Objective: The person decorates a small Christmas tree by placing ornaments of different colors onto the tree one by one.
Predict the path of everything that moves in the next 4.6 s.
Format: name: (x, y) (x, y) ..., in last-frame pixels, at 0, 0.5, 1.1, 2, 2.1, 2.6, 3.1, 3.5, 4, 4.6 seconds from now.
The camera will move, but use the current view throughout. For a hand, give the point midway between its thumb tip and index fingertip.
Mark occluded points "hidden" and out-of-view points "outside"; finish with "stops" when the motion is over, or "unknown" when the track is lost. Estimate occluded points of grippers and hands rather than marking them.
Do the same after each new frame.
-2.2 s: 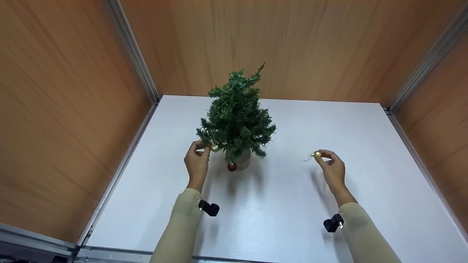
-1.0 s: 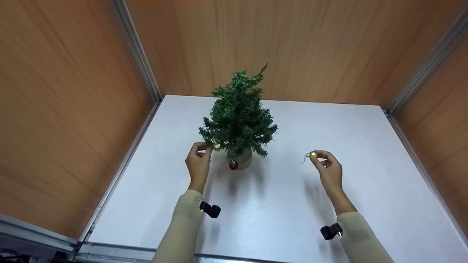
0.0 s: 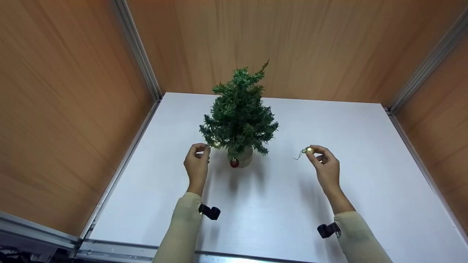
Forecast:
small gold ball ornament: (309, 150) (306, 151) (304, 149) (295, 147) (295, 148) (292, 148) (290, 150) (287, 150) (285, 152) (284, 153)
left hand: (205, 146) (207, 148) (215, 150) (232, 150) (233, 150) (242, 151) (260, 156) (271, 156) stops
right hand: (306, 150) (303, 150) (300, 148) (292, 146) (291, 147) (288, 147) (286, 148) (284, 149) (281, 150) (281, 152)

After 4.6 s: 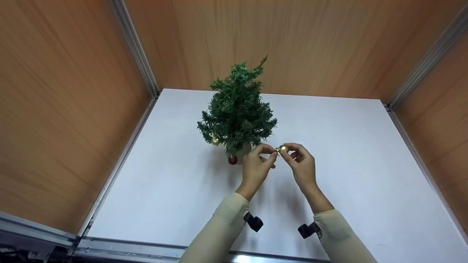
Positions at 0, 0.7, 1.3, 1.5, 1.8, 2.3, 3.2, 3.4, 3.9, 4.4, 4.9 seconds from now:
small gold ball ornament: (283, 150) (285, 151) (283, 155) (281, 158) (280, 160) (278, 163) (272, 164) (270, 165) (270, 162) (272, 156) (273, 150)
left hand: (273, 152) (270, 152) (268, 150) (268, 150) (269, 150) (272, 152) (269, 152) (270, 150) (270, 147) (267, 142) (267, 141)
right hand: (280, 149) (281, 150) (279, 154) (278, 156) (278, 159) (277, 162) (275, 157) (273, 153) (270, 149) (270, 144) (270, 138)

